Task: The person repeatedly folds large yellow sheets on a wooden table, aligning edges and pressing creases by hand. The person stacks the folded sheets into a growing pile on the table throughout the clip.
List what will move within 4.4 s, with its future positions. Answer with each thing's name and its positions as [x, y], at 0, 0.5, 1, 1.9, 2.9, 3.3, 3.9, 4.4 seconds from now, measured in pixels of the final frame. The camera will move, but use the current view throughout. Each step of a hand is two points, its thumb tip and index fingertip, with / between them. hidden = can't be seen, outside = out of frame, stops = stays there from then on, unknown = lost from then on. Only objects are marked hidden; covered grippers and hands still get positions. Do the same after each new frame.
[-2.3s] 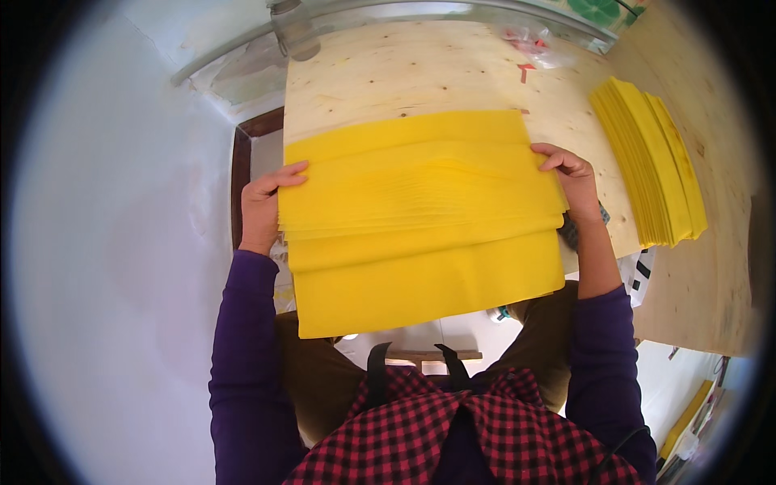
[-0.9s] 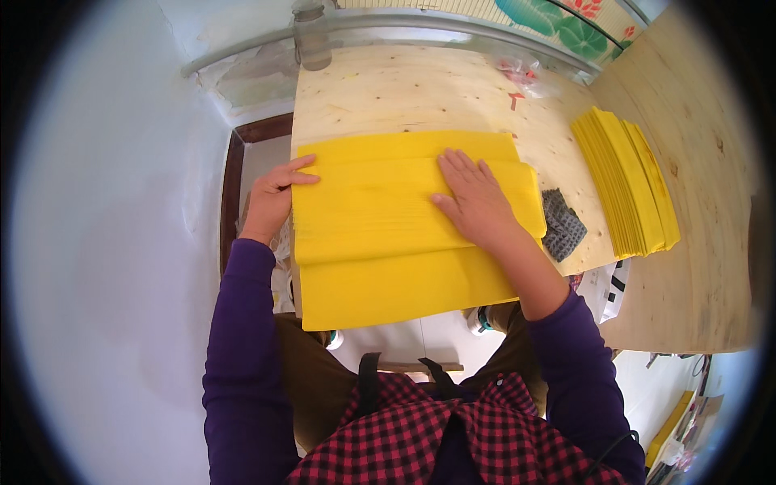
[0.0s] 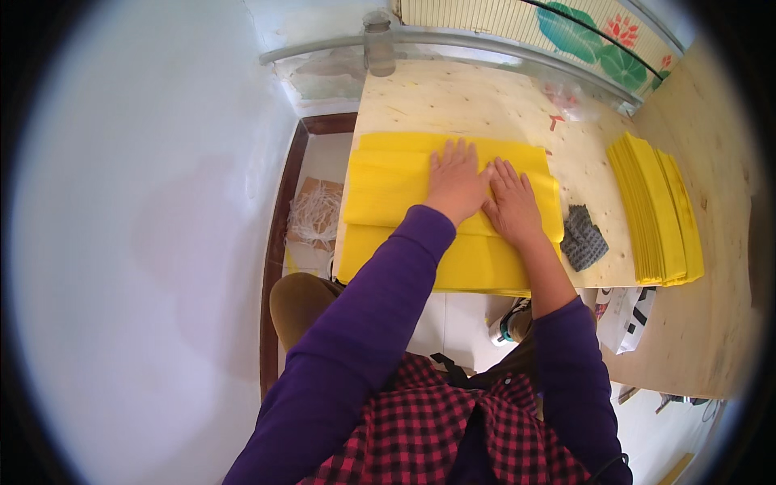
left hand: [490, 170]/[470, 143] [437, 182]/[410, 151] [434, 184]/[409, 153] [495, 188]/[472, 151] [423, 181]/[390, 154] unknown
right hand: [479, 193]/[493, 162] [480, 178]/[503, 158] [463, 183]/[488, 159] [499, 185]/[531, 167] [512, 198]/[541, 180] [470, 171]/[472, 153] [467, 158]/[465, 145] [466, 163]/[458, 150]

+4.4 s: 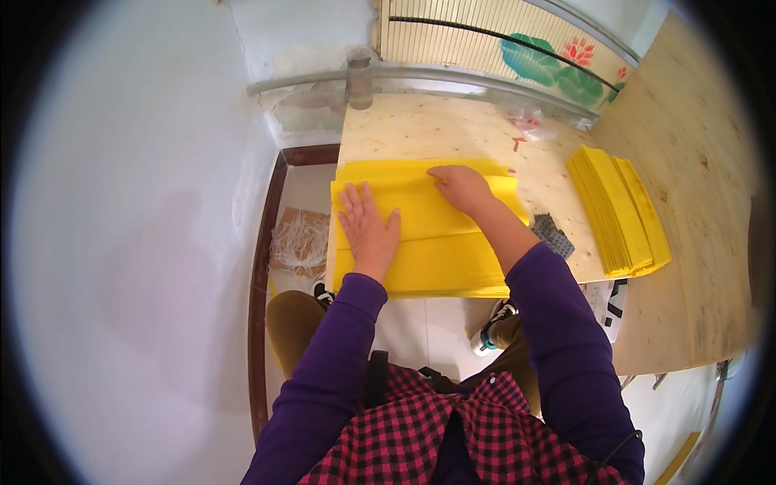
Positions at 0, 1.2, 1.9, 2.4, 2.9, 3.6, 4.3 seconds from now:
folded yellow paper bundle: [424, 209] [422, 211] [431, 160] [493, 139] [498, 134] [482, 164] [437, 268]
left hand: [395, 213]/[362, 183] [403, 218]/[368, 184] [377, 173]/[299, 158] [487, 103]/[479, 92] [487, 108]/[483, 103] [468, 120]/[471, 113] [409, 242]/[410, 233]
right hand: [440, 185]/[433, 174] [417, 191]/[412, 178] [461, 149]/[453, 137] [526, 138]/[518, 117] [514, 158]/[506, 140] [519, 177]/[502, 161] [460, 265]/[452, 258]

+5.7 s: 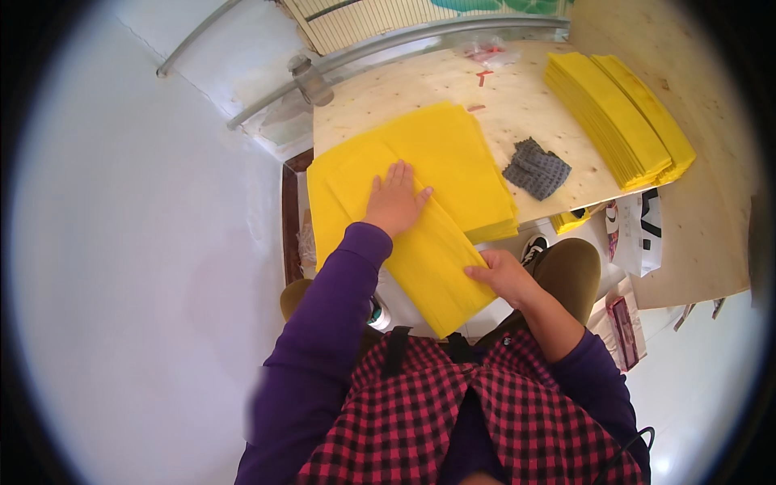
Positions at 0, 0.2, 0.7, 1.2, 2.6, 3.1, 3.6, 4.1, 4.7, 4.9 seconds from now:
folded yellow paper bundle: [415, 236] [415, 238] [407, 238] [436, 245] [631, 137] [652, 111] [643, 118] [638, 126] [648, 122] [649, 121]
left hand: [428, 191]/[407, 166] [411, 171]/[391, 152] [371, 158]/[351, 141] [391, 276]/[411, 278] [597, 87]/[604, 86] [623, 56]/[625, 57] [600, 60]/[596, 58] [597, 54]/[590, 50] [603, 53]/[591, 47] [608, 53]/[598, 40]
right hand: [465, 270]/[460, 270] [464, 271]/[459, 270] [470, 278]/[462, 277] [508, 272]/[497, 267] [684, 204]/[683, 201] [692, 148]/[692, 151] [688, 148]/[692, 148] [695, 165]/[700, 163] stops

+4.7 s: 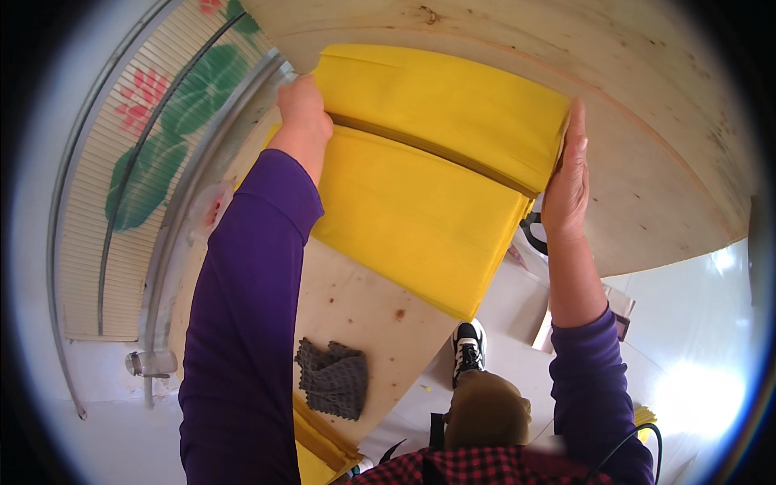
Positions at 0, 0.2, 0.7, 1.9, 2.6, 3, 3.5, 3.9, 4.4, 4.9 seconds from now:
folded yellow paper bundle: [446, 107] [445, 104] [446, 106] [449, 110] [444, 110] [419, 91] stops
gray textured cloth: [332, 378] [332, 378] [332, 378] [332, 378] [332, 378] [332, 378] [332, 378] [343, 363] [334, 404] [321, 408]
left hand: [310, 71]/[298, 75] [312, 65]/[293, 57] [372, 74]/[367, 61] [434, 147]/[433, 77] unknown
right hand: [585, 136]/[572, 102] [585, 135]/[575, 103] [582, 137]/[572, 102] [584, 138]/[571, 102] [588, 139]/[571, 101] [605, 254]/[604, 187] [345, 380]/[322, 364] [329, 353]/[341, 344] [312, 401]/[299, 373] [337, 452]/[315, 430]

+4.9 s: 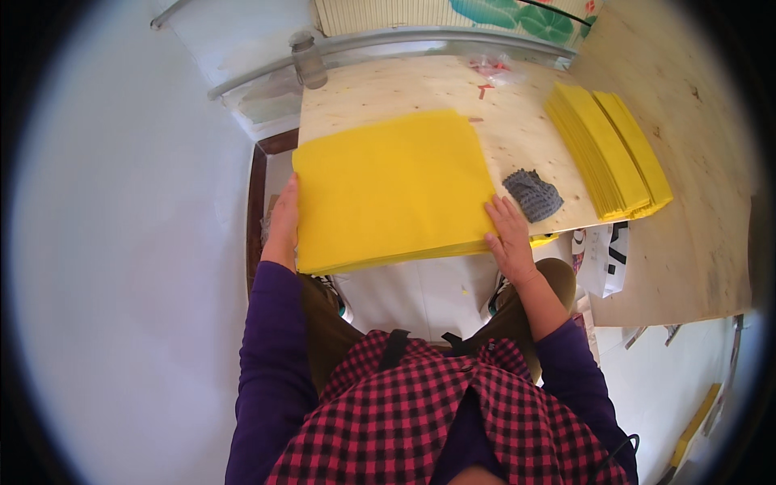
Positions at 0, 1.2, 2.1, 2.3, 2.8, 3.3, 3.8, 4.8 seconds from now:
left hand: [291, 178]/[300, 174] [311, 171]/[305, 156] [315, 173]/[316, 168] [322, 180]/[325, 170] [319, 187]/[323, 176] [320, 185]/[323, 178] [314, 189]/[316, 180] [320, 186]/[323, 179]
right hand: [486, 234]/[490, 204] [485, 220]/[485, 208] [473, 162]/[473, 154] [464, 165]/[465, 157] [465, 173]/[467, 166] stops

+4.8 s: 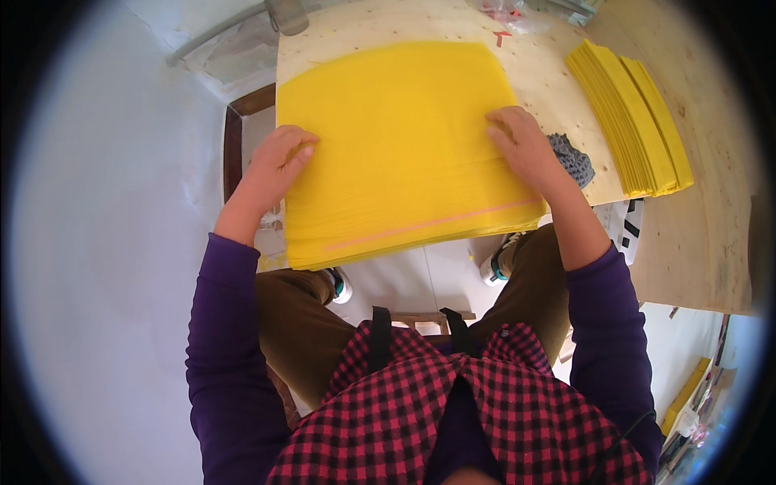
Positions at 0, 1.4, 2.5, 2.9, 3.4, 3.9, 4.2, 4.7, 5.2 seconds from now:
left hand: [309, 154]/[312, 144] [303, 194]/[304, 178] [308, 203]/[308, 191] [303, 200]/[303, 193] [301, 208]/[301, 201] stops
right hand: [494, 134]/[494, 122] [493, 159]/[489, 144] [494, 157]/[493, 150] [507, 156]/[507, 147] [545, 146]/[541, 140] [533, 164]/[530, 151] [532, 160]/[529, 152] [536, 138]/[531, 131] [531, 146]/[533, 139]

